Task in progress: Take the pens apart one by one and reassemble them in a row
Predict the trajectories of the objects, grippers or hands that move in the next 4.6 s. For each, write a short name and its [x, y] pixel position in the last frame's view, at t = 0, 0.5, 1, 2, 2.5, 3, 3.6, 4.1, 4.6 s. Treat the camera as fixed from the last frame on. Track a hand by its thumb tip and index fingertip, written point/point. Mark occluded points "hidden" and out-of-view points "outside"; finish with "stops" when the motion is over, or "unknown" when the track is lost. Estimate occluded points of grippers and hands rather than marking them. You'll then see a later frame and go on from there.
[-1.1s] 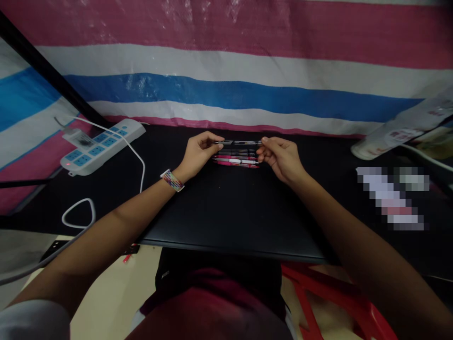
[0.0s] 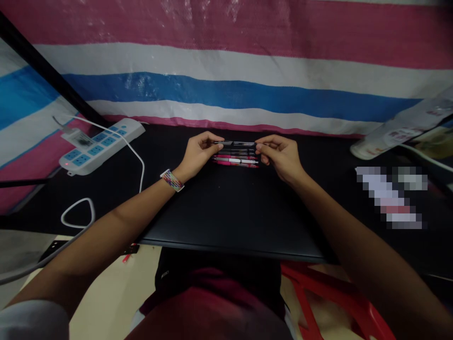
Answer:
black pen with grey grip: [238, 144] [238, 145] [237, 144] [241, 142] [243, 142] [244, 141] stops
right hand: [253, 143]/[256, 144] [254, 140]/[258, 150] [252, 144]/[254, 142] [264, 137]/[256, 136] [268, 136]/[257, 135] [272, 134]/[258, 137] [274, 133]/[260, 132] stops

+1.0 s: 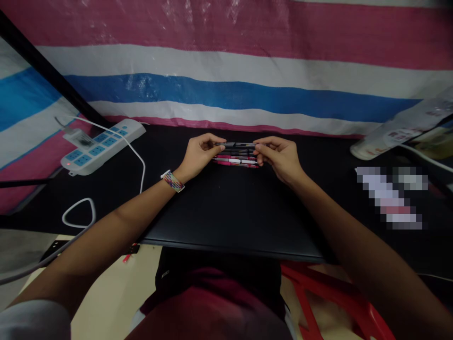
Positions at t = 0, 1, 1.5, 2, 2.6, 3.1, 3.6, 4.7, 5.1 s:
black pen with grey grip: [237, 144] [241, 143] [242, 143] [243, 142] [246, 142] [246, 143] [247, 142] [235, 146] [234, 149]
right hand: [252, 145]/[254, 142] [264, 138]/[256, 137] [267, 137]/[257, 136] [272, 134]/[258, 137] [274, 133]/[260, 133] [271, 136]/[260, 134] [273, 135]/[262, 133] [251, 147]/[245, 143] [253, 150]/[242, 148]

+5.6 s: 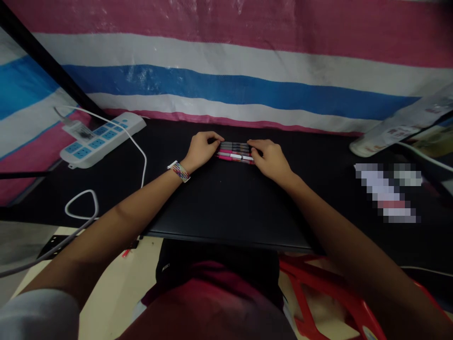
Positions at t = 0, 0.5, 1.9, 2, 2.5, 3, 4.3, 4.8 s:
pink pen with clear barrel: [236, 161] [236, 161] [232, 168] [233, 170] [239, 160] [238, 139] [238, 139] [241, 133]
left hand: [218, 142]/[224, 141] [227, 131]/[229, 127] [221, 130]/[227, 133] [221, 127]/[227, 134] [238, 143]/[236, 128] [228, 136]/[229, 136] [227, 130]/[224, 141] [220, 126]/[216, 141]
right hand: [252, 150]/[241, 144] [258, 138]/[251, 129] [231, 168]/[227, 173] [230, 168]/[226, 171] [236, 160]/[233, 162] [256, 135]/[255, 140] [258, 138]/[257, 137] [266, 136]/[264, 132]

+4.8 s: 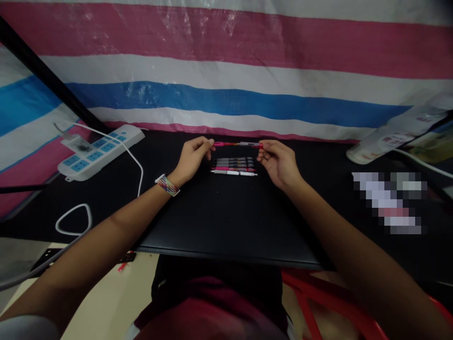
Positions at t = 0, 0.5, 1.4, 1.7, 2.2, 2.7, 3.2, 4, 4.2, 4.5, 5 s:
pink pen with clear barrel: [237, 144] [239, 142] [240, 140] [241, 140] [242, 142] [236, 153] [235, 153] [235, 153] [234, 154] [234, 154] [234, 149]
left hand: [216, 137]/[213, 152] [212, 143]/[212, 140] [209, 139]/[210, 143] [210, 140]/[210, 143] [211, 141]/[211, 143] [227, 154]/[223, 156] [229, 155]/[224, 153] [227, 153]/[228, 149] [228, 157]/[228, 155] [229, 157]/[228, 154] [228, 154]/[225, 147]
right hand: [261, 146]/[260, 143] [268, 145]/[268, 140] [267, 148]/[270, 140] [268, 147]/[270, 139] [268, 150]/[272, 143] [249, 154]/[249, 151] [249, 152]/[249, 149] [247, 153]/[248, 149] [246, 154]/[246, 151] [251, 150]/[248, 148] [259, 148]/[251, 143]

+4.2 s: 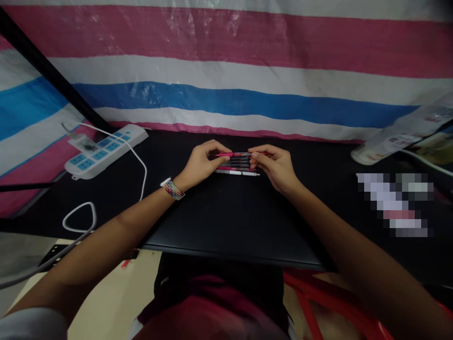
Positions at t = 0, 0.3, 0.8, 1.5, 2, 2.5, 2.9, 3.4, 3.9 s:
left hand: [231, 157]/[231, 154] [232, 157]/[231, 154] [231, 154]/[228, 147] [231, 151]/[228, 146] [231, 151]/[228, 146] [231, 150]/[228, 145] [231, 151]/[228, 145] [231, 152]/[228, 146] [224, 150]/[228, 146]
right hand: [249, 154]/[249, 151] [254, 150]/[251, 148] [262, 148]/[254, 143] [264, 146]/[256, 141] [264, 144]/[257, 142] [273, 142]/[257, 139] [265, 145]/[257, 142] [268, 143]/[257, 140] [257, 149]/[254, 147]

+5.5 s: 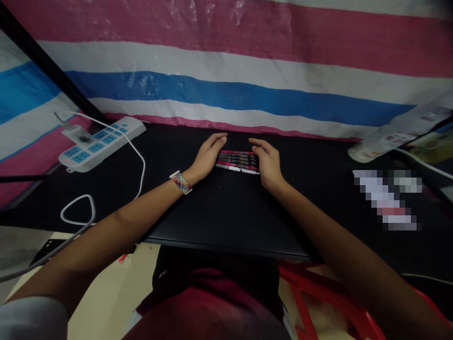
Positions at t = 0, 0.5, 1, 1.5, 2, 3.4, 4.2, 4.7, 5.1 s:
black pen with grey grip: [238, 156] [238, 161] [238, 162] [239, 165] [239, 167] hidden hidden [236, 167] [236, 167]
pink pen with clear barrel: [238, 152] [237, 158] [239, 158] [239, 162] stops
white pen: [237, 169] [237, 175] [238, 176] [236, 181] [237, 183] [231, 184] [233, 172] [237, 149] [236, 150]
bunch of black and pink pens: [237, 162] [237, 168] [238, 169] [238, 173] [239, 176] [235, 174] stops
left hand: [224, 137]/[230, 136] [223, 142]/[228, 147] [226, 144]/[230, 147] [231, 147]/[238, 152] [229, 164]/[238, 161] [224, 152]/[231, 153] [231, 147]/[234, 156] [231, 147]/[229, 151] [227, 141]/[222, 156]
right hand: [252, 147]/[246, 140] [250, 154]/[243, 146] [253, 152]/[245, 144] [251, 156]/[241, 149] [248, 160]/[238, 154] [228, 184]/[225, 187] [234, 172]/[232, 174] [252, 147]/[250, 149] [248, 150]/[248, 147]

